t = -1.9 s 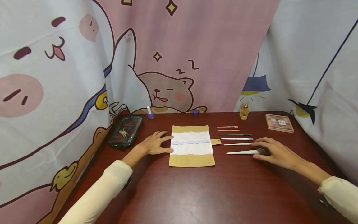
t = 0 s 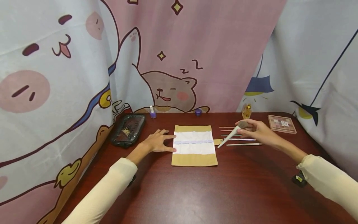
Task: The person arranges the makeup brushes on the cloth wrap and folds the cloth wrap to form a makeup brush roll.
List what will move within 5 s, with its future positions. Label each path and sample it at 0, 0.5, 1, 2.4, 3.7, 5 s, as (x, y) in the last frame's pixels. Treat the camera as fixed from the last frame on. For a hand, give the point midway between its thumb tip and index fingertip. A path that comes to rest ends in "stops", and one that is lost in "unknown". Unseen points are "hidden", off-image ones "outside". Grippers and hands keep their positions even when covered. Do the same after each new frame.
large white powder brush: (232, 134) (222, 133) (211, 134) (182, 128) (179, 142) (179, 145)
right hand: (243, 128) (229, 120) (214, 122) (187, 119) (182, 137) (183, 144)

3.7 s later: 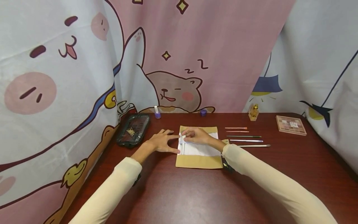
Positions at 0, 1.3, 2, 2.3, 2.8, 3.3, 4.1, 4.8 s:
right hand: (187, 137) (187, 145) (203, 138) (218, 134) (237, 133) (255, 137) (268, 145) (268, 147)

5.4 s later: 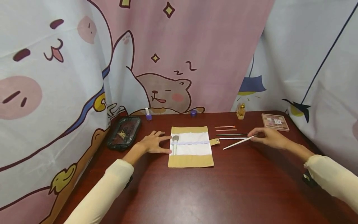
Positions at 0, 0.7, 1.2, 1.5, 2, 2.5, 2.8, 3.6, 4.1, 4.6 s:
slim white brush with gray bristles: (239, 142) (238, 132) (229, 130) (221, 129) (206, 128) (194, 127) (189, 127) (182, 129) (181, 134) (182, 141)
right hand: (254, 138) (244, 116) (233, 114) (223, 113) (210, 113) (198, 113) (193, 114) (186, 119) (185, 124) (186, 131)

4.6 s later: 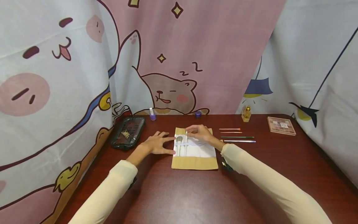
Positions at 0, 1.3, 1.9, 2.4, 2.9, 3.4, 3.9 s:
right hand: (190, 133) (190, 142) (199, 136) (215, 132) (231, 133) (247, 136) (252, 141)

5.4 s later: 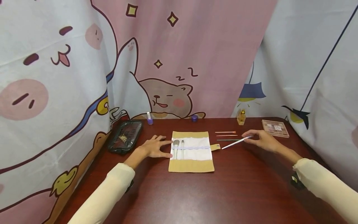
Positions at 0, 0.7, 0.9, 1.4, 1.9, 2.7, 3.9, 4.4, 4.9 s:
slim lavender-white brush: (237, 142) (232, 134) (228, 132) (216, 130) (203, 129) (191, 133) (190, 135) (190, 135) (191, 139)
right hand: (248, 139) (238, 121) (235, 121) (222, 120) (208, 119) (195, 122) (193, 126) (194, 126) (195, 132)

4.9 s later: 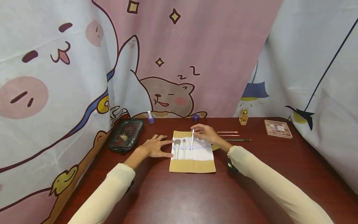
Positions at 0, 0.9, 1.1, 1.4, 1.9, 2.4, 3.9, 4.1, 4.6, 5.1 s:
slim lavender-white brush: (192, 139) (192, 150) stops
right hand: (197, 132) (195, 145) (195, 148) (195, 150) (201, 145) (212, 141) (243, 138) (245, 139) (247, 140) (248, 141)

